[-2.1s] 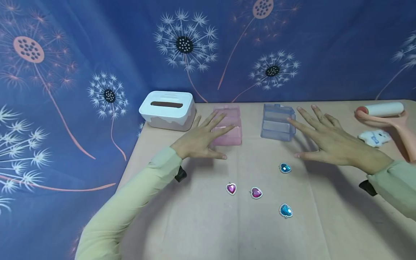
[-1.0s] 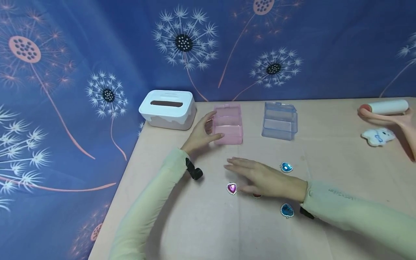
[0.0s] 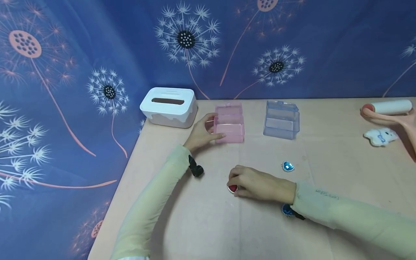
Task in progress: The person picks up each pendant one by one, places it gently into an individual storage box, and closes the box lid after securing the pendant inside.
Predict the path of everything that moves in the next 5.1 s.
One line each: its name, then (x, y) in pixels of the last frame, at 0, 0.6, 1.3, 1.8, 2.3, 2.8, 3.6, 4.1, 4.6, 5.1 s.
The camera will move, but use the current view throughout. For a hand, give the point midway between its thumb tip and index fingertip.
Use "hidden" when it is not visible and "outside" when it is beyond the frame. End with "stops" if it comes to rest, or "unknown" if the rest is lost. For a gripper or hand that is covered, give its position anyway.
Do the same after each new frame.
pink heart pendant: (233, 188) (227, 134) (225, 125) (224, 129) (223, 130) (224, 135) stops
pink heart pendant: (258, 192) (258, 192) (258, 192) (258, 192) (258, 192) (258, 192) (258, 192) (257, 192) (250, 152) (235, 124)
right hand: (236, 193) (229, 137) (228, 129) (227, 134) (229, 132) (239, 128) (262, 196) (261, 198) (254, 155) (238, 126)

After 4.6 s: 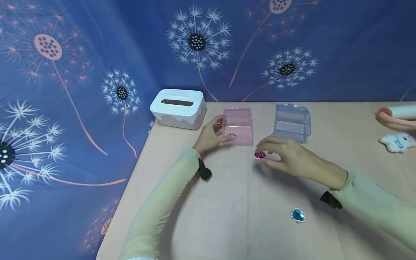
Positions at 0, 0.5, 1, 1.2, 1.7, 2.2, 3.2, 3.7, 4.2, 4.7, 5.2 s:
pink heart pendant: (259, 155) (245, 126) (242, 128) (241, 130) (241, 132) stops
blue heart pendant: (298, 171) (298, 171) (298, 171) (298, 171) (298, 171) (298, 171) (298, 171) (298, 171) (301, 172) (301, 173) (306, 161)
left hand: (234, 127) (234, 127) (234, 127) (234, 127) (234, 127) (234, 127) (263, 112) (304, 118) (293, 120) stops
right hand: (264, 158) (248, 128) (245, 131) (245, 133) (246, 134) (247, 135) (293, 160) (307, 172) (304, 176) (303, 176) (310, 165)

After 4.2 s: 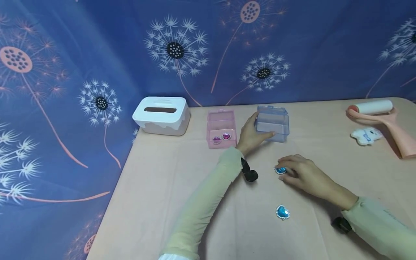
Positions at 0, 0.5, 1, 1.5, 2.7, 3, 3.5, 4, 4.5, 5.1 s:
blue heart pendant: (281, 170) (281, 171) (284, 159) (278, 126) (262, 128) stops
right hand: (284, 174) (283, 174) (288, 163) (284, 127) (269, 129) (268, 130) (279, 125) (287, 181) (282, 221) (284, 211)

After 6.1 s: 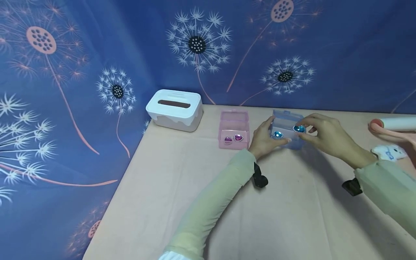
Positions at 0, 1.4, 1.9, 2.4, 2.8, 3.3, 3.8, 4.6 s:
blue heart pendant: (300, 129) (293, 136) (294, 140) stops
right hand: (303, 132) (298, 138) unknown

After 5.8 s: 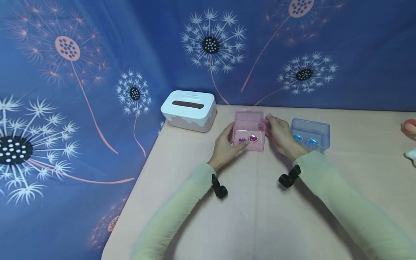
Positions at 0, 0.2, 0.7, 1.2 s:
right hand: (273, 115) (273, 112) (263, 100) (262, 113)

